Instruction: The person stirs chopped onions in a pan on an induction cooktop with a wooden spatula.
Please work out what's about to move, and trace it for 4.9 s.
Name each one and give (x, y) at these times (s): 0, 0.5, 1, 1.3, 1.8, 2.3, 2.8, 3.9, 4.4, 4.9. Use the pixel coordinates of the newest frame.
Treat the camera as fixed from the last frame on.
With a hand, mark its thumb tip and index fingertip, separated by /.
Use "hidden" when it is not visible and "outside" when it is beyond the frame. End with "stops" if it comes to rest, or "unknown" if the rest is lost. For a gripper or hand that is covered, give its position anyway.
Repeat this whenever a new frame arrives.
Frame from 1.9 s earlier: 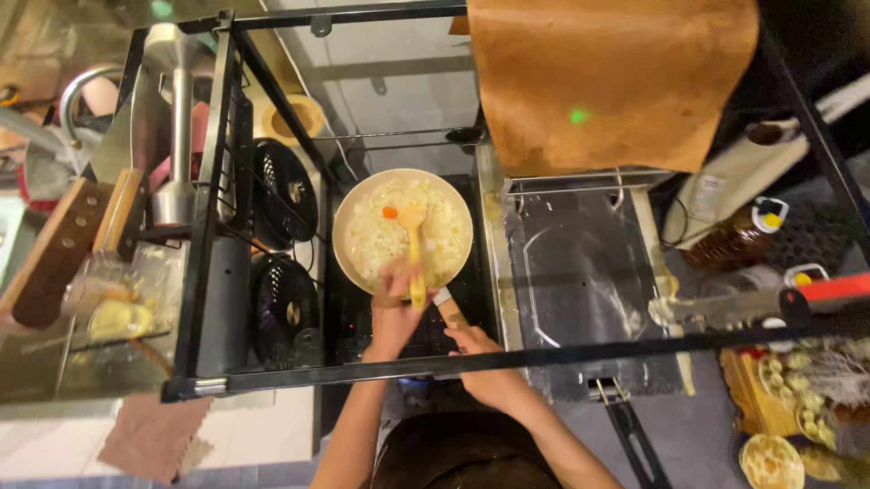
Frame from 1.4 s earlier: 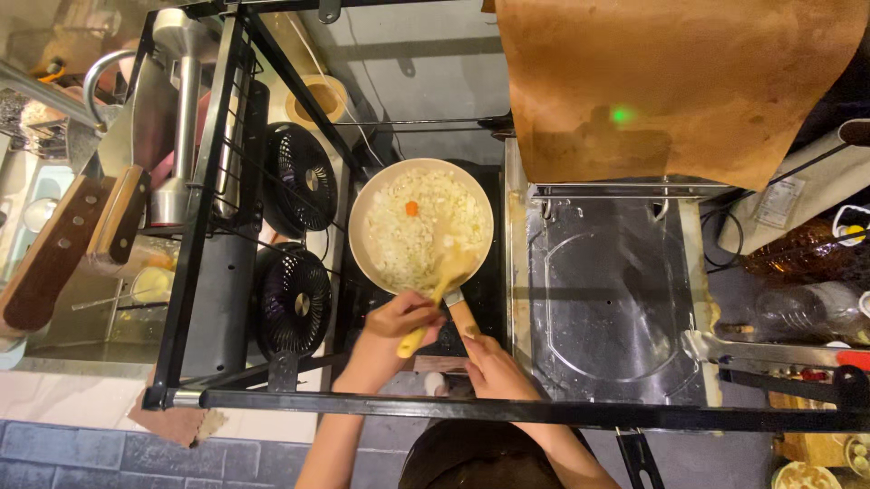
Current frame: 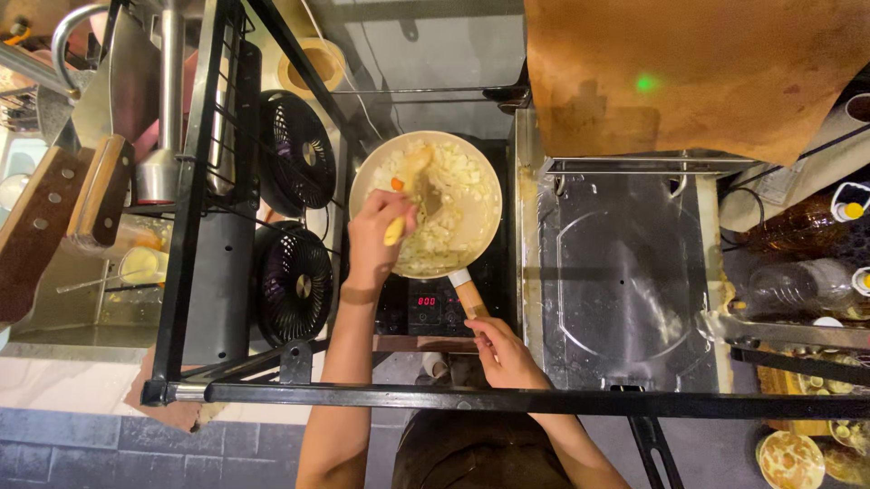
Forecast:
wooden spatula: (406, 197) (431, 244) (439, 238) (443, 231) (424, 207) (423, 269) (419, 276) (443, 277) (420, 228) (423, 244)
left hand: (414, 217)/(413, 212) (403, 240)/(416, 243) (424, 244)/(431, 249) (427, 233)/(437, 239) (427, 212)/(427, 215) (426, 302)/(427, 291) (427, 309)/(423, 309) (441, 309)/(443, 294) (422, 254)/(425, 243) (422, 273)/(424, 262)
right hand: (481, 344)/(470, 323) (487, 340)/(475, 322) (488, 338)/(478, 323) (489, 339)/(476, 321) (488, 338)/(475, 322) (486, 341)/(472, 322) (488, 340)/(473, 321) (492, 332)/(473, 319) stops

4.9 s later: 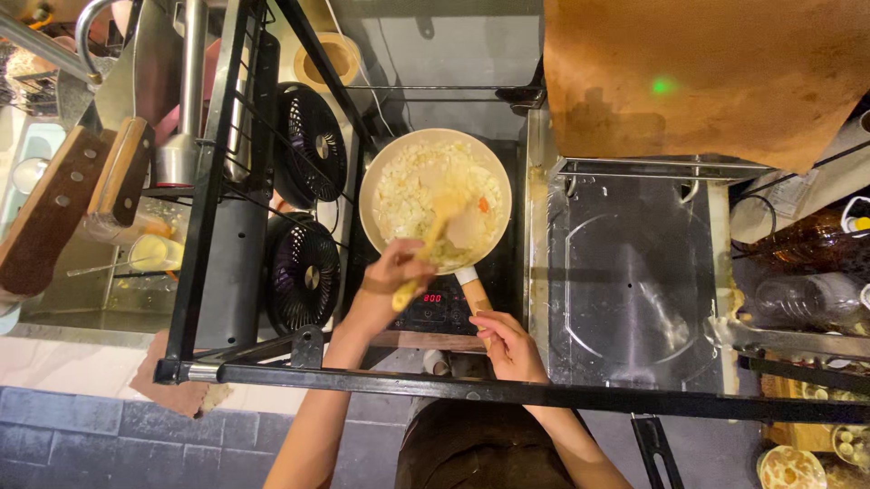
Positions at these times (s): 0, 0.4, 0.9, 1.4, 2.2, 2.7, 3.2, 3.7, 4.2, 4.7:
wooden spatula: (428, 244) (424, 209) (420, 246) (414, 239) (427, 245) (419, 232) (425, 229) (435, 219) (432, 227) (415, 229)
left hand: (426, 273)/(428, 262) (434, 226)/(429, 217) (401, 250)/(410, 256) (398, 288)/(390, 257) (410, 275)/(414, 257) (409, 268)/(411, 242) (414, 260)/(418, 239) (425, 256)/(427, 230) (421, 274)/(423, 232) (396, 274)/(403, 238)

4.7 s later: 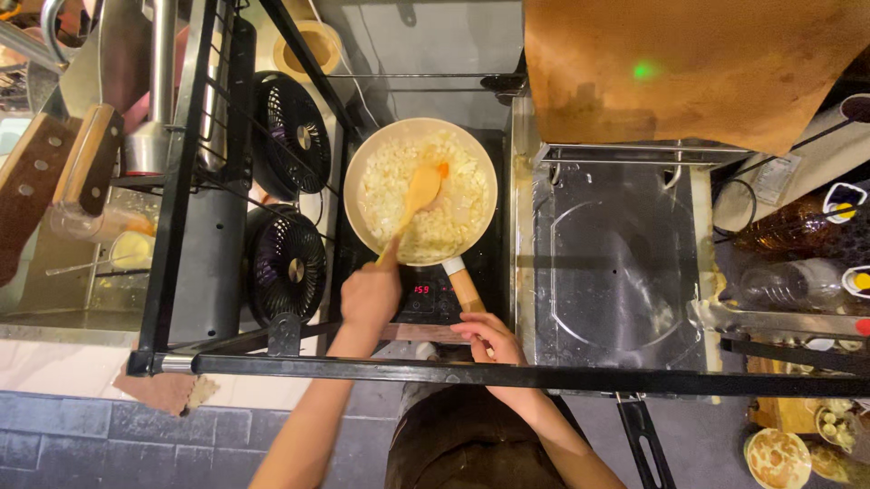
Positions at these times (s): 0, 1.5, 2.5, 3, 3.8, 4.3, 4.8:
wooden spatula: (404, 224) (433, 227) (441, 218) (432, 238) (389, 218) (390, 220) (414, 224)
left hand: (386, 270)/(392, 234) (417, 272)/(422, 237) (432, 259)/(433, 231) (416, 274)/(418, 250) (384, 254)/(386, 223) (389, 256)/(389, 229) (402, 261)/(405, 235)

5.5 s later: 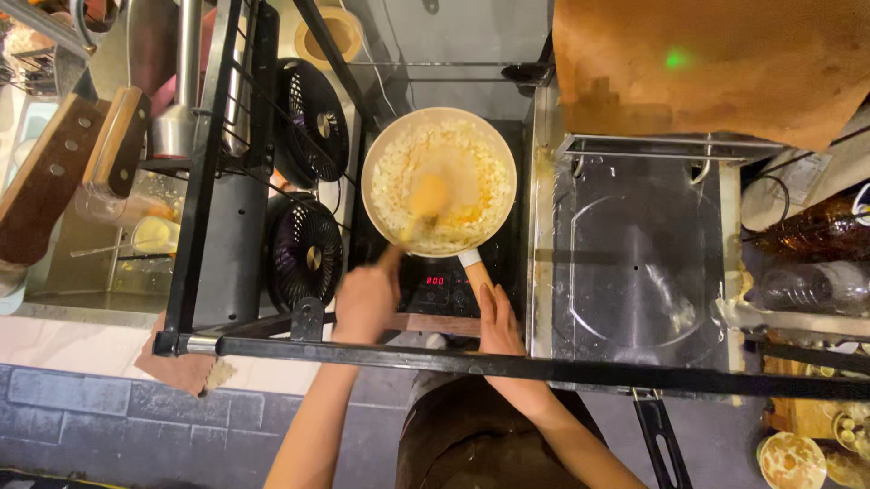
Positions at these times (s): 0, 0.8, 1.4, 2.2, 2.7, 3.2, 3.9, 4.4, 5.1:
wooden spatula: (411, 228) (415, 210) (382, 214) (444, 251) (406, 200) (439, 212) (418, 158) (433, 211) (391, 199)
left hand: (396, 262)/(399, 241) (385, 257)/(404, 227) (376, 268)/(374, 229) (419, 289)/(422, 267) (401, 231)/(398, 216) (415, 242)/(420, 221) (396, 191)/(410, 166) (410, 227)/(427, 211) (380, 248)/(387, 212)
right hand: (465, 348)/(487, 283) (483, 351)/(487, 284) (487, 352)/(488, 284) (486, 353)/(485, 284) (486, 342)/(486, 283) (484, 349)/(484, 283) (481, 350)/(483, 282) (481, 337)/(485, 278) (484, 340)/(485, 280)

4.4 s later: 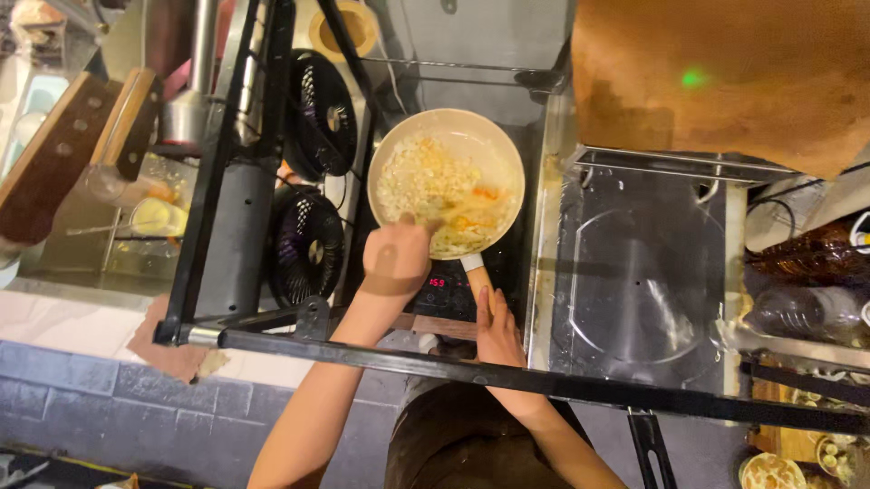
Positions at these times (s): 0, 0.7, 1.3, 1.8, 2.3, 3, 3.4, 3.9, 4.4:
wooden spatula: (442, 217) (400, 203) (408, 149) (387, 205) (382, 208) (420, 210) (420, 162) (422, 190) (436, 194)
left hand: (418, 233)/(435, 217) (386, 252)/(395, 216) (390, 165)/(390, 165) (383, 234)/(383, 238) (383, 232)/(381, 233) (417, 228)/(398, 200) (431, 162)/(423, 170) (427, 185)/(420, 190) (441, 186)/(439, 195)
right hand: (482, 345)/(489, 286) (485, 349)/(489, 288) (478, 352)/(490, 290) (482, 347)/(492, 290) (484, 359)/(490, 294) (487, 358)/(488, 294) (483, 356)/(484, 290) (477, 348)/(479, 285) (479, 316)/(485, 271)

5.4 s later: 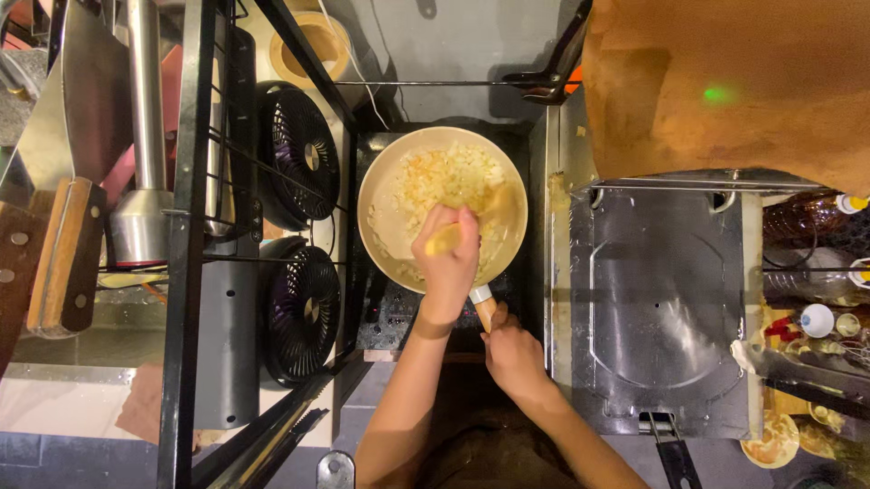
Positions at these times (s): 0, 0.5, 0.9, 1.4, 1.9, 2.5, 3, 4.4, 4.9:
wooden spatula: (469, 224) (447, 230) (404, 225) (408, 240) (444, 241) (442, 248) (425, 205) (421, 172) (416, 186)
left hand: (461, 209)/(464, 225) (444, 215)/(454, 226) (404, 203)/(410, 219) (404, 222)/(412, 238) (454, 213)/(450, 229) (461, 239)/(444, 248) (447, 215)/(427, 218) (436, 179)/(418, 170) (430, 174)/(420, 164)

